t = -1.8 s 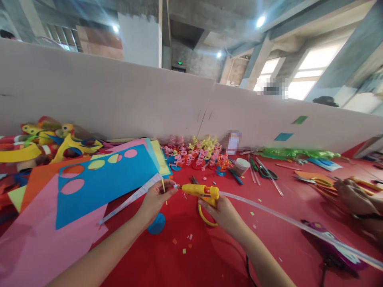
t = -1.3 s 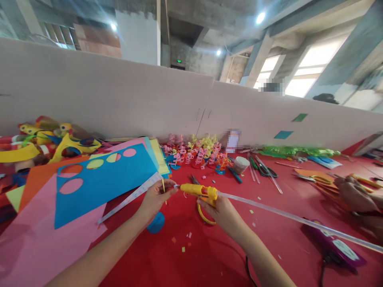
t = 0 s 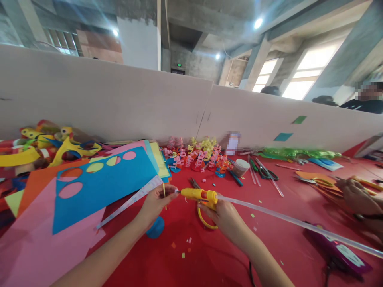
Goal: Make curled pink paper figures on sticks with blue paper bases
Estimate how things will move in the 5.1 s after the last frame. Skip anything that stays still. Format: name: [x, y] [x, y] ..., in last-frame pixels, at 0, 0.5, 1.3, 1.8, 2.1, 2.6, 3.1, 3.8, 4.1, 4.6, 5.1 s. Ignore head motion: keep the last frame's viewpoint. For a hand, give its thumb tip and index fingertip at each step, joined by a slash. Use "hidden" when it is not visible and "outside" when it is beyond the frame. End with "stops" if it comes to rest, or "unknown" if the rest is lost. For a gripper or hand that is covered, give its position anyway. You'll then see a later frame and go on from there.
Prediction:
yellow hot glue gun: [202, 195] [220, 184] [246, 196] stops
small pink paper curl: [177, 191] [177, 192] [175, 183] [173, 179] [173, 180] [175, 183] [172, 180] [174, 180] [174, 180] [173, 181] [174, 183]
left hand: [178, 193]/[176, 190] [179, 193]/[177, 191] [175, 185]/[174, 184] [172, 183]/[172, 180] [172, 184]/[172, 180] [173, 186]/[174, 179] [166, 181]/[170, 178] [171, 182]/[171, 181] [173, 182]/[173, 182] [174, 184]/[171, 184] [175, 186]/[173, 183]
right hand: [199, 203]/[201, 205] [215, 192]/[214, 199] [212, 189]/[210, 192] [175, 181]/[173, 183] [177, 183]/[174, 186] [178, 183]/[176, 185] [174, 183]/[173, 184] stops

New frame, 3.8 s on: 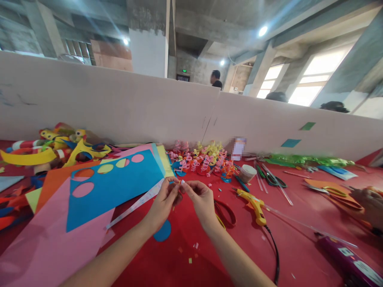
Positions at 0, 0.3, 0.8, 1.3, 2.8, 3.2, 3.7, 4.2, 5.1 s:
thin yellow stick: [176, 198] [176, 198] [177, 200] [177, 202] [183, 206] [183, 203] [184, 202] stops
left hand: [180, 185]/[180, 184] [181, 185]/[181, 185] [183, 186]/[179, 187] [183, 189]/[181, 186] [186, 196]/[183, 197] [186, 196]/[184, 196] [186, 197]/[184, 196] [186, 196]/[184, 195] [184, 199]/[183, 197]
right hand: [184, 184]/[184, 187] [184, 184]/[184, 187] [183, 184]/[184, 187] [183, 186]/[183, 186] [184, 188]/[184, 187] [186, 186]/[185, 187] [188, 184]/[187, 186] [191, 182]/[188, 186] [182, 209]/[181, 210]

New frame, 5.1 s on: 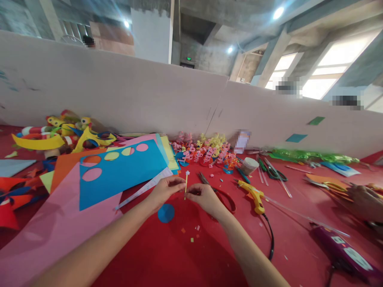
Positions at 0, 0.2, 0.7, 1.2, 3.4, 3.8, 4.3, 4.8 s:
yellow hot glue gun: [253, 193] [253, 193] [252, 192] [252, 191] [195, 196] [204, 190] [225, 187] [240, 185]
thin yellow stick: [186, 187] [177, 195] [165, 202] [177, 197] [172, 194] stops
small pink paper curl: [187, 173] [179, 183] [165, 187] [175, 184] [172, 182] [172, 182] [172, 182] [169, 180]
left hand: [187, 186]/[186, 184] [179, 198]/[179, 197] [167, 203]/[167, 204] [178, 197]/[178, 201] [173, 195]/[174, 198] [173, 195]/[175, 197] [172, 194]/[174, 199] [172, 191]/[172, 194]
right hand: [185, 195]/[184, 196] [176, 203]/[174, 204] [235, 180]/[239, 184] [250, 199]/[252, 201] [196, 206]/[202, 206] [203, 199]/[211, 205] unknown

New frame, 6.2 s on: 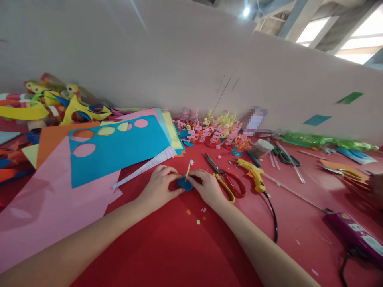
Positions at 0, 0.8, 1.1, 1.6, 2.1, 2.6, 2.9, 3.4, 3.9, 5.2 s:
left hand: [183, 189]/[183, 180] [187, 178]/[186, 174] [186, 174]/[185, 176] [188, 174]/[186, 176] [187, 175]/[186, 176] [187, 175]/[185, 177] [186, 176]/[185, 178] [187, 176]/[186, 176] [187, 176]/[186, 175] [181, 183]/[182, 173]

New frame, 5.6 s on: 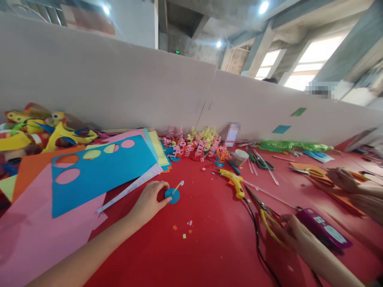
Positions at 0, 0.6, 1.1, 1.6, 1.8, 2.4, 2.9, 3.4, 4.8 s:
small pink paper curl: [182, 183] [179, 181] [177, 174] [175, 177] stops
left hand: [168, 197]/[170, 188] [169, 200]/[170, 194] [170, 200]/[171, 196] [171, 195]/[170, 190] [173, 188]/[171, 188] stops

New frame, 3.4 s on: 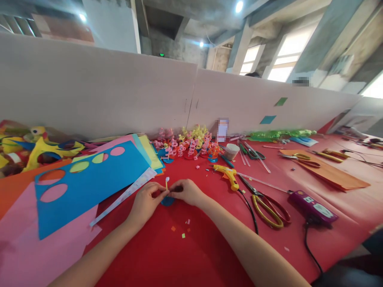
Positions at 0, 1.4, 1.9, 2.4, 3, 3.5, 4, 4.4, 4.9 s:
thin yellow stick: [166, 188] [167, 188] [167, 188] [167, 187] [168, 186] [178, 175] stops
small pink paper curl: [168, 179] [168, 179] [169, 179] [167, 178] [168, 177] [179, 167] [180, 167] [180, 167] [177, 164]
blue paper disc: [168, 199] [168, 200] [168, 199] [168, 200] [168, 199] [178, 184] stops
left hand: [168, 190]/[166, 194] [168, 190]/[166, 193] [168, 190]/[167, 191] [168, 191]/[166, 191] [168, 190]/[167, 186] [171, 194]/[175, 188] [175, 201]/[180, 190] stops
right hand: [168, 196]/[167, 194] [168, 195]/[167, 193] [168, 194]/[167, 193] [168, 195]/[167, 192] [168, 193]/[167, 191] [180, 180]/[179, 180] [179, 181]/[178, 180] [180, 182]/[178, 179] [178, 182]/[177, 177]

